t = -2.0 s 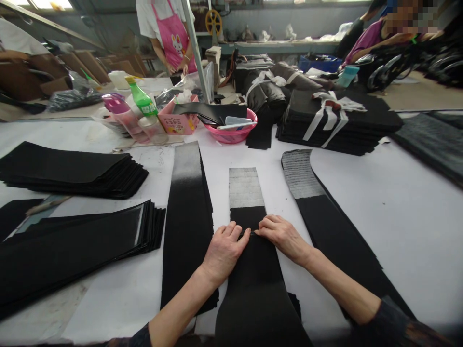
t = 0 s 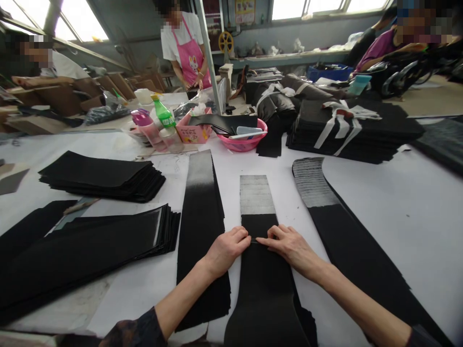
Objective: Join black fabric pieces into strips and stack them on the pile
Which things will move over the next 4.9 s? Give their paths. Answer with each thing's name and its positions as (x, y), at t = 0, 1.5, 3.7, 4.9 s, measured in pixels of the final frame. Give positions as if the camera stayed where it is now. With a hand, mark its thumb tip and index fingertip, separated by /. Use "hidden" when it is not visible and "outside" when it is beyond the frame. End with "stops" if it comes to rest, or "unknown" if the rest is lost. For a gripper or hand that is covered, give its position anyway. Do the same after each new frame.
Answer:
joined black fabric strip: (266, 301) (263, 307) hidden (5, 271)
left hand: (246, 243)/(252, 239) (235, 248)/(246, 245) outside (159, 254)/(152, 224)
right hand: (270, 245)/(257, 240) (279, 246)/(273, 245) (179, 220)/(194, 223) (260, 218)/(257, 214)

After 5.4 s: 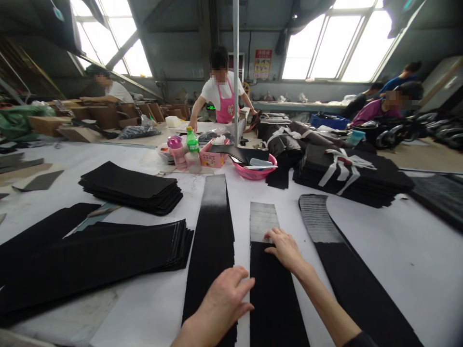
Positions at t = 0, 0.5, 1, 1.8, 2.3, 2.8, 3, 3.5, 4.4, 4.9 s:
black fabric piece with glued band: (276, 297) (278, 299) (280, 303) (283, 311) (291, 310) (288, 309) (287, 315) (282, 315) (286, 303) (286, 303)
black fabric piece: (362, 294) (362, 294) (362, 294) (362, 294) (362, 294) (362, 294) (362, 294) (362, 294) (362, 294) (390, 320)
left hand: (248, 310)/(254, 283) (267, 341)/(269, 293) (268, 340)/(269, 295) (266, 260)/(270, 265) (260, 255)/(256, 259) (262, 254)/(260, 252) (261, 252)/(255, 250) (259, 264)/(255, 248) (268, 290)/(274, 279) (267, 289)/(274, 279)
right hand: (269, 249)/(267, 241) (267, 248)/(266, 239) (273, 250)/(268, 248) (275, 254)/(276, 242) (277, 252)/(286, 247) (294, 288)/(297, 284) outside/(305, 344) unknown

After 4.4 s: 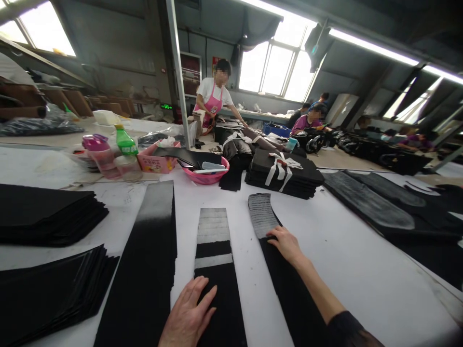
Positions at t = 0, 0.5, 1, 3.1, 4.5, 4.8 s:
black fabric piece: (298, 299) (297, 298) (299, 296) (251, 333) (211, 298) (212, 294)
left hand: (209, 302)/(217, 288) (209, 301)/(216, 287) (241, 283)/(250, 271) (247, 327)/(262, 317) (199, 267)/(195, 283) (200, 266)/(195, 281)
right hand: (271, 239)/(268, 237) (273, 241)/(269, 240) (277, 243)/(271, 242) (271, 267)/(276, 270) (230, 260)/(236, 271) (230, 261)/(236, 270)

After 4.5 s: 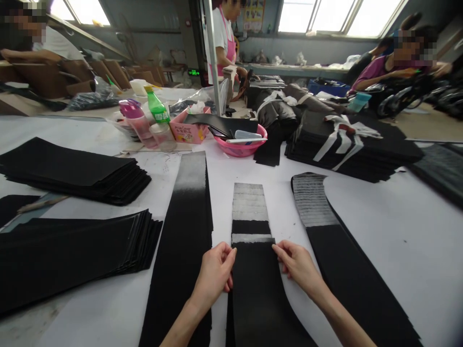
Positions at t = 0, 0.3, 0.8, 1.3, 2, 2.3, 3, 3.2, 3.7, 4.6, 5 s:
left hand: (239, 248)/(235, 262) (240, 247)/(235, 261) (239, 247)/(234, 261) (238, 246)/(234, 259) (238, 246)/(234, 258) (238, 247)/(234, 259) (238, 246)/(234, 259) (238, 246)/(234, 258) (237, 246)/(233, 258) (233, 253)/(245, 237) (233, 251)/(243, 237)
right hand: (273, 246)/(279, 258) (273, 246)/(279, 257) (272, 245)/(279, 256) (272, 245)/(278, 256) (273, 246)/(278, 256) (274, 246)/(278, 256) (274, 245)/(278, 256) (274, 246)/(277, 256) (273, 245)/(278, 255) (266, 250)/(253, 242) (270, 251)/(261, 245)

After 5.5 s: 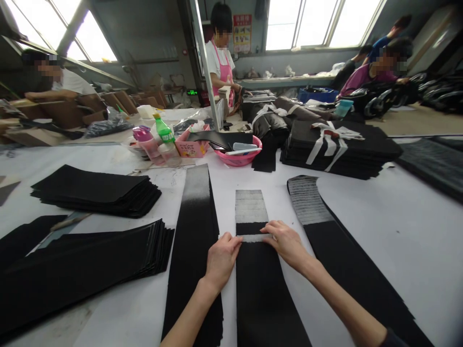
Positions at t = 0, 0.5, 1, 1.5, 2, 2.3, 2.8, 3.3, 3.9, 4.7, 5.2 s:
left hand: (239, 244)/(242, 242) (248, 241)/(249, 234) (250, 241)/(251, 243) (250, 244)/(254, 239) (250, 246)/(257, 239) (250, 247)/(257, 240) (250, 247)/(261, 239) (251, 248)/(263, 239) (252, 249)/(265, 239) (250, 246)/(255, 242) (247, 245)/(251, 245)
right hand: (266, 237)/(263, 234) (259, 240)/(258, 234) (258, 241)/(258, 242) (260, 242)/(256, 241) (262, 242)/(261, 243) (265, 242)/(263, 244) (267, 241)/(267, 243) (269, 242)/(271, 245) (276, 245)/(270, 246) (264, 247)/(259, 240) (261, 246)/(252, 240)

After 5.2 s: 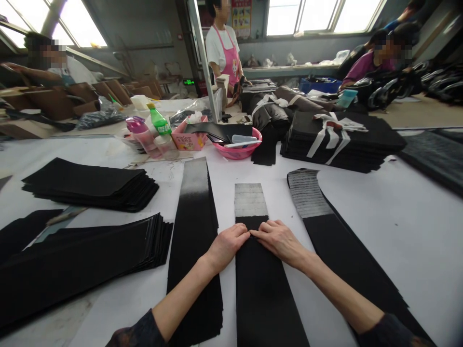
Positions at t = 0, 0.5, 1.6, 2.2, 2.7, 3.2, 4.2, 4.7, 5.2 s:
black fabric piece: (265, 291) (264, 286) (264, 283) (266, 286) (268, 298) (269, 309) (264, 229) (208, 274) (70, 260)
left hand: (247, 238)/(251, 238) (240, 239)/(247, 236) (238, 240)/(246, 234) (236, 243)/(243, 235) (234, 243)/(240, 242) (246, 243)/(245, 245) (225, 323)/(235, 252) outside/(147, 301) outside
right hand: (260, 239)/(252, 233) (261, 239)/(249, 233) (260, 236)/(247, 233) (264, 236)/(254, 233) (260, 239)/(261, 232) (255, 244)/(260, 244) unknown

